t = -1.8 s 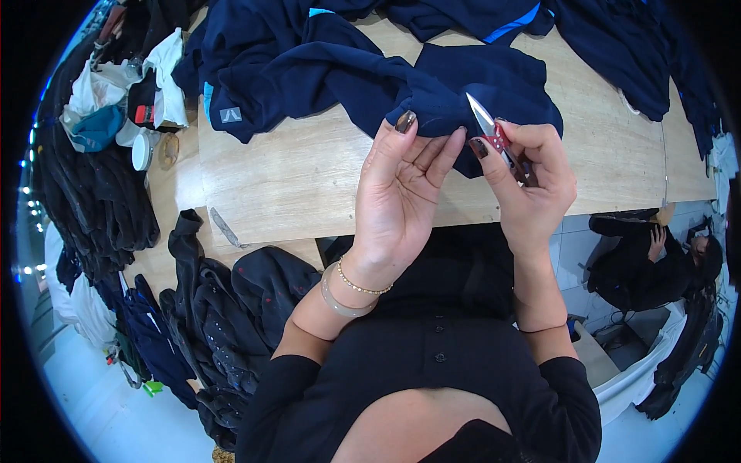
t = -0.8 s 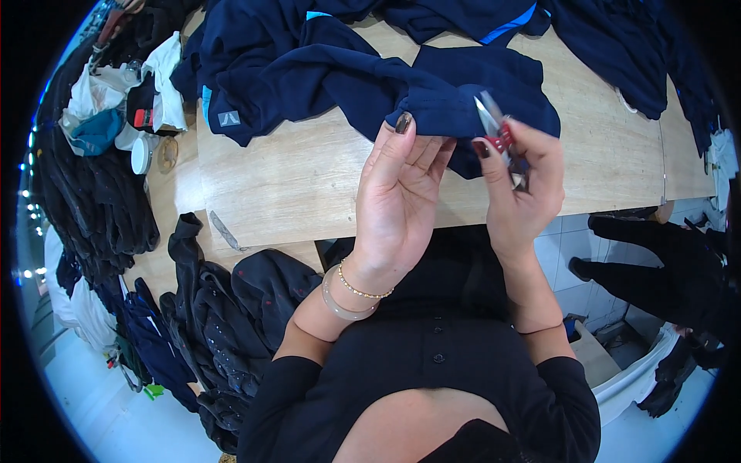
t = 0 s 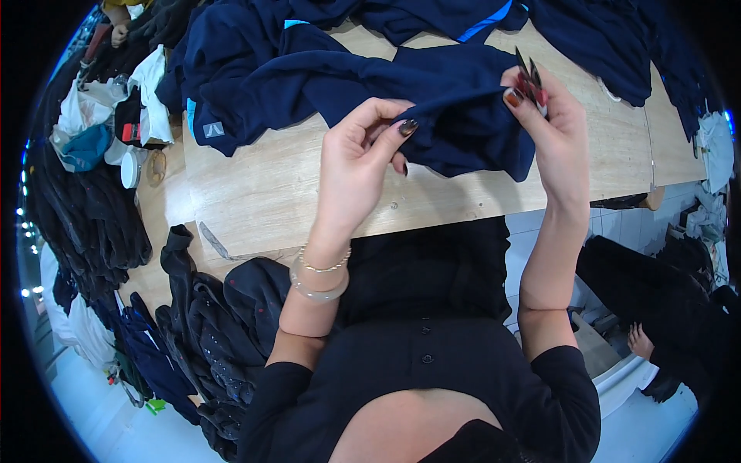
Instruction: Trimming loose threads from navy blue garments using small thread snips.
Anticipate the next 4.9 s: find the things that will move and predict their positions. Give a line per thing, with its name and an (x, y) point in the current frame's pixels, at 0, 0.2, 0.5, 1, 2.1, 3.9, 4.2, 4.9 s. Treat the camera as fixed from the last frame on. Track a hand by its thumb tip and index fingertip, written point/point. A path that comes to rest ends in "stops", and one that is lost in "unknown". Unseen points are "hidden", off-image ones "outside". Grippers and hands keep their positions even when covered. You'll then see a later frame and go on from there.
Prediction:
red-handled thread snips: (530, 86) (497, 61) (470, 64) (486, 130) (493, 161) (477, 135) (474, 136) (475, 152)
navy shorts with blue trim: (428, 104) (424, 112) (409, 114) (408, 110) (415, 103) (417, 99) (417, 99) (421, 102)
left hand: (401, 121)/(406, 114) (415, 156)/(432, 158) (402, 137)/(423, 139) (400, 131)/(420, 136) (402, 126)/(417, 118) (414, 124)/(413, 101) (417, 124)/(415, 103) (402, 116)/(396, 101)
right hand: (508, 93)/(505, 88) (479, 68)/(473, 68) (462, 70)/(461, 58) (472, 144)/(482, 121) (451, 157)/(449, 131) (463, 147)/(483, 127) (463, 147)/(483, 127) (461, 169)/(481, 136)

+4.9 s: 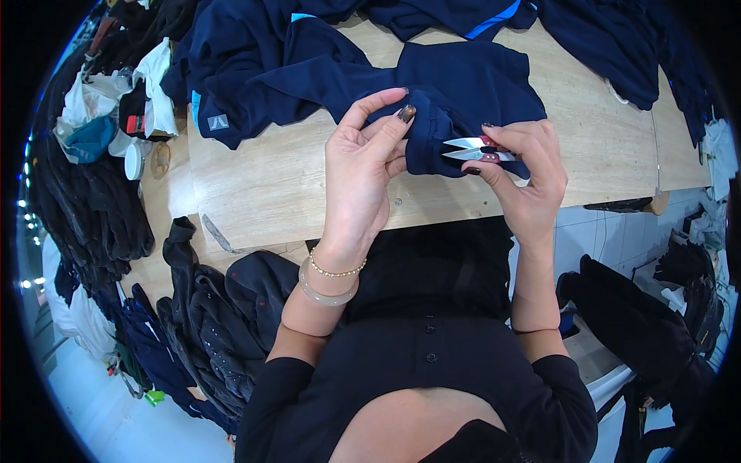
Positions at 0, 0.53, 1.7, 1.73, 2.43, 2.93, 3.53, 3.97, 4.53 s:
red-handled thread snips: (482, 149) (501, 130) (523, 212) (506, 218) (579, 65) (565, 64) (565, 70) (561, 78) (554, 96)
navy shorts with blue trim: (428, 98) (425, 98) (440, 112) (440, 112) (427, 96) (451, 102) (455, 102) (434, 101) (443, 114)
left hand: (409, 111)/(403, 96) (404, 116)/(400, 97) (350, 146)/(357, 127) (328, 138)/(330, 119) (253, 68)/(259, 64) (384, 57)/(390, 48) (384, 46)/(393, 51) (293, 86)/(288, 84) (366, 105)/(380, 82)
right hand: (467, 166)/(488, 133) (478, 146)/(500, 123) (514, 182)/(527, 154) (507, 184)/(517, 157) (559, 56)/(552, 58) (546, 58)/(539, 60) (545, 63)/(539, 67) (545, 73)/(536, 67) (492, 115)/(472, 43)

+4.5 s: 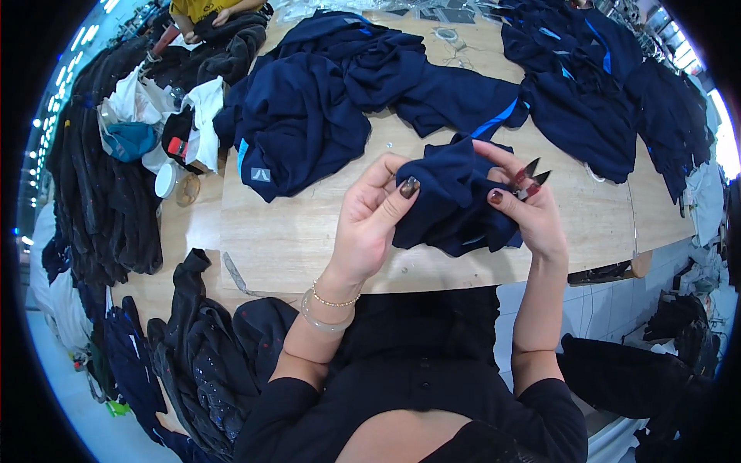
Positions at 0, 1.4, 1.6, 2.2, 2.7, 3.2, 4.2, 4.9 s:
red-handled thread snips: (527, 183) (646, 52) (533, 85) (588, 75) (662, 73) (459, 228) (472, 133) (487, 208)
navy shorts with blue trim: (454, 197) (616, 42) (604, 59) hidden hidden hidden hidden hidden
navy shorts with blue trim: (454, 101) (454, 101) (460, 97) (528, 16) (507, 162) (423, 178) (448, 238) (441, 240)
left hand: (409, 186)/(419, 172) (367, 213)/(368, 210) (373, 213)/(373, 211) (408, 171)/(384, 136) (365, 167)/(365, 144) (383, 245)/(384, 229) (427, 260)/(429, 252) (427, 227)/(434, 217)
right hand: (485, 199)/(475, 147) (640, 45)/(633, 39) (524, 88)/(531, 79) outside (649, 56)/(648, 64) (458, 226)/(443, 216) (455, 144)/(452, 147) (481, 211)/(482, 206)

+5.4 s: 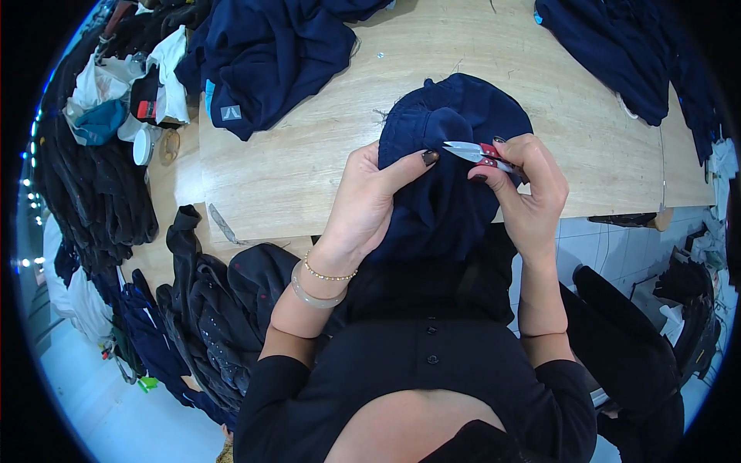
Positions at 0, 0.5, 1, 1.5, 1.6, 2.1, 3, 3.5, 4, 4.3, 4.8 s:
red-handled thread snips: (484, 155) (483, 153) (492, 155) (446, 147) (450, 141) (452, 96) (464, 114) (445, 119) (449, 99) (478, 62) (600, 99)
navy shorts with blue trim: (446, 174) (450, 175) (446, 173) (438, 170) (436, 171) (437, 174) (435, 174) (435, 174) (426, 175) (432, 173) (435, 167)
left hand: (426, 159)/(435, 143) (434, 164)/(440, 147) (427, 149)/(420, 110) (407, 129)/(397, 89) (405, 131)/(402, 96) (403, 138)/(409, 120) (389, 112)/(388, 114) (393, 114)/(390, 115) (328, 104)/(340, 105) (317, 113)/(337, 121) (318, 96)/(319, 91)
right hand: (470, 171)/(500, 160) (467, 168)/(491, 151) (456, 143)/(461, 134) (442, 142)/(444, 129) (448, 140)/(446, 130) (426, 114)/(421, 118) (466, 125)/(477, 107) (445, 130)/(458, 113) (453, 104)/(461, 97) (460, 67)/(453, 61) (544, 98)/(539, 99)

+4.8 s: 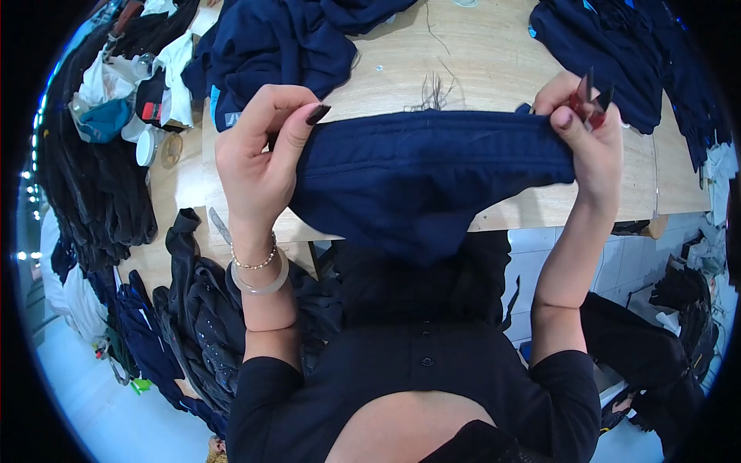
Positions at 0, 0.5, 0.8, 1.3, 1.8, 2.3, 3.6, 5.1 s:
red-handled thread snips: (588, 106) (481, 125) (459, 145) (494, 117) (525, 111) (481, 139) (480, 123) (466, 153)
left hand: (319, 104)/(320, 100) (402, 137)/(397, 133) (461, 216)/(459, 194) (459, 219)/(462, 196) (424, 168)/(418, 160) (423, 147)/(424, 143) (406, 143)/(412, 132) (405, 170)/(421, 133)
right hand: (533, 107)/(529, 108) (482, 124)/(477, 112) (459, 142)/(438, 131) (482, 123)/(477, 117) (501, 113)/(492, 105) (477, 140)/(480, 130) (480, 121)/(471, 112) (435, 163)/(450, 128)

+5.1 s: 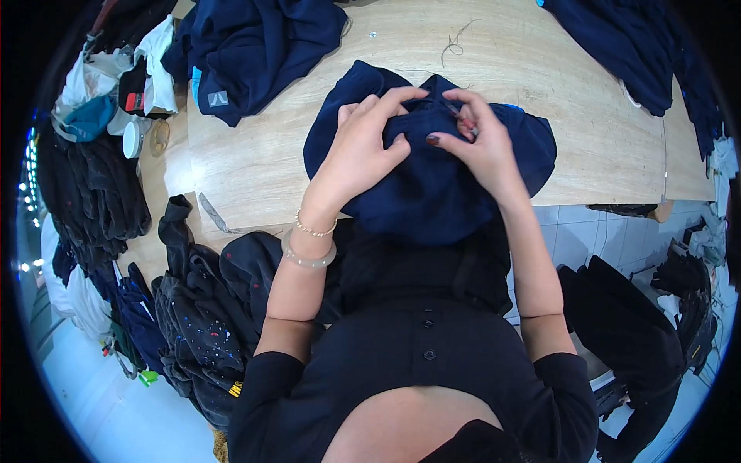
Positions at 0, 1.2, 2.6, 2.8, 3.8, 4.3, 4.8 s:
red-handled thread snips: (468, 125) (446, 113) (472, 121) (490, 117) (494, 107) (464, 135) (458, 142)
left hand: (401, 144)/(418, 104) (403, 107)/(386, 85) (414, 125)/(406, 112) (410, 135)/(403, 116) (405, 118)/(410, 120) (404, 117)/(407, 98) unknown
right hand: (434, 136)/(449, 98) (447, 122)/(456, 107) (459, 139)/(471, 123) (460, 132)/(467, 111) (466, 98)/(467, 94) (477, 133)/(481, 129) (459, 145)/(463, 142)

